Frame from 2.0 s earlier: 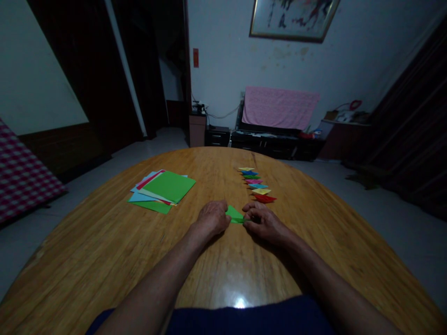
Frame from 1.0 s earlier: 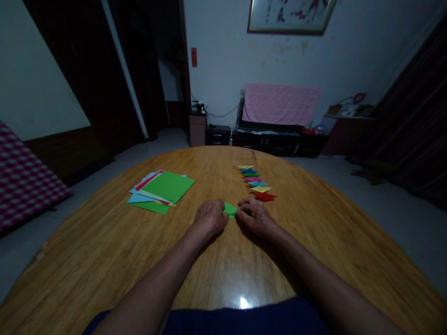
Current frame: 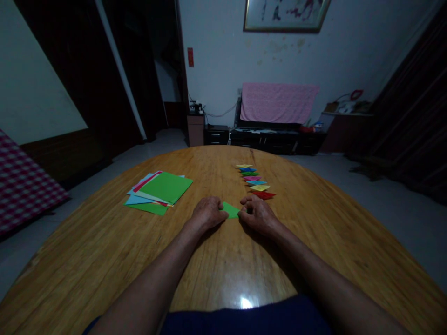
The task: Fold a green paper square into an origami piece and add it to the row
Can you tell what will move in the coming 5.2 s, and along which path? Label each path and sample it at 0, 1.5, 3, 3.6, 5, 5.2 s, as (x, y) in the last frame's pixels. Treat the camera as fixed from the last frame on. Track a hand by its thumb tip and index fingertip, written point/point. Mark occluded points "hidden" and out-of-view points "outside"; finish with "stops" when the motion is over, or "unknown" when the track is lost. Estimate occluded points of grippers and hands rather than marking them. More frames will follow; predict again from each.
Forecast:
folded green origami paper: (230, 211) (230, 211) (229, 212) (225, 204) (234, 208) (234, 210)
left hand: (224, 214)/(221, 211) (223, 216)/(222, 214) (218, 217)/(225, 213) (222, 202)/(219, 206) (228, 186)/(227, 193) (230, 189)/(228, 194)
right hand: (242, 212)/(244, 216) (243, 212)/(244, 216) (237, 216)/(239, 211) (233, 197)/(238, 192) (231, 192)/(226, 199) (231, 194)/(225, 201)

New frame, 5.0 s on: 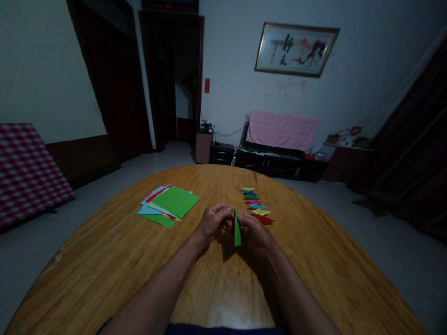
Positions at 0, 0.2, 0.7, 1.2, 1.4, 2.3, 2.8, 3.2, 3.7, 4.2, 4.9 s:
folded green origami paper: (237, 230) (237, 232) (236, 236) (236, 237) (234, 238) (234, 240) (235, 240) (235, 240) (234, 239) (229, 241) (229, 240)
left hand: (234, 209)/(232, 215) (236, 212)/(233, 216) (235, 215)/(233, 216) (235, 217)/(233, 218) (232, 217)/(233, 219) (232, 213)/(230, 221) (234, 218)/(232, 219) (233, 219)/(231, 219) (231, 218)/(226, 222) (229, 219)/(225, 221) (226, 218)/(227, 221)

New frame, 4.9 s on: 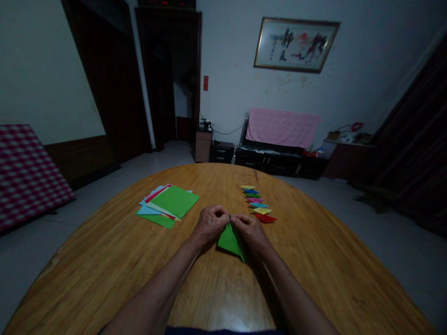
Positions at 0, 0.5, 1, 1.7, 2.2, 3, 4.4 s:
right hand: (231, 218)/(229, 221) (232, 218)/(231, 224) (231, 218)/(231, 224) (231, 217)/(231, 222) (235, 215)/(235, 218) (232, 218)/(230, 218) (228, 222)/(232, 230)

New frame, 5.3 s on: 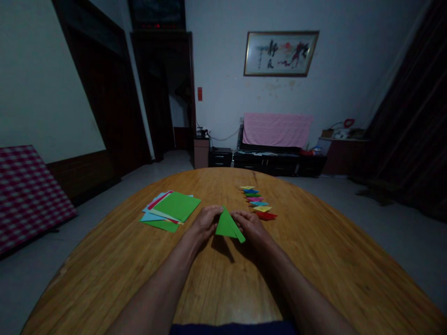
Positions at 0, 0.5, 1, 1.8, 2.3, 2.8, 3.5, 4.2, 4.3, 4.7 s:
folded green origami paper: (228, 226) (228, 224) (226, 216) (230, 229) (232, 233) (233, 236) (233, 240) stops
left hand: (225, 211)/(221, 214) (229, 216)/(228, 216) (225, 204)/(223, 210) (228, 214)/(224, 217) (232, 215)/(227, 219) (229, 215)/(226, 221) (229, 218)/(226, 222) stops

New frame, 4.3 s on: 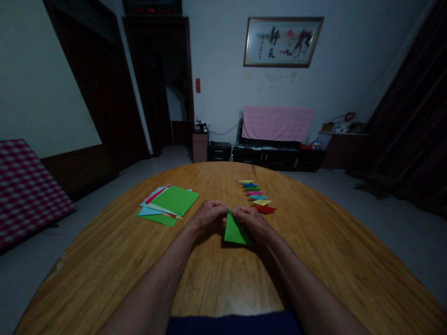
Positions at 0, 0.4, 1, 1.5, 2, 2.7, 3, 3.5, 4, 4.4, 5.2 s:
left hand: (230, 212)/(227, 215) (229, 213)/(227, 213) (231, 210)/(229, 211) (233, 209)/(230, 213) (231, 208)/(231, 212) (233, 213)/(230, 212) (228, 214)/(228, 212) (231, 214)/(232, 212) (231, 208)/(231, 206) (230, 208)/(233, 208) (232, 211)/(229, 214)

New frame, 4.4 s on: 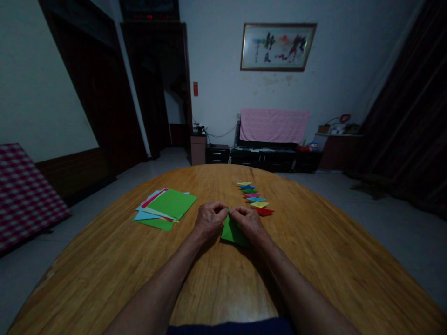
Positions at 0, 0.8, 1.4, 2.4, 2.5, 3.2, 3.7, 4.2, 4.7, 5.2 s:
folded green origami paper: (233, 233) (231, 233) (230, 230) (230, 229) (229, 229) (228, 220) stops
left hand: (227, 211)/(229, 211) (228, 214)/(226, 217) (225, 212)/(223, 215) (224, 206)/(222, 210) (224, 207)/(222, 210) (225, 199)/(223, 203) (229, 206)/(225, 208) (229, 207)/(227, 205) (228, 207)/(224, 210) (228, 207)/(224, 209)
right hand: (230, 211)/(232, 217) (227, 214)/(229, 219) (226, 215)/(228, 221) (230, 209)/(219, 218) (229, 209)/(217, 218) (229, 209)/(222, 211) stops

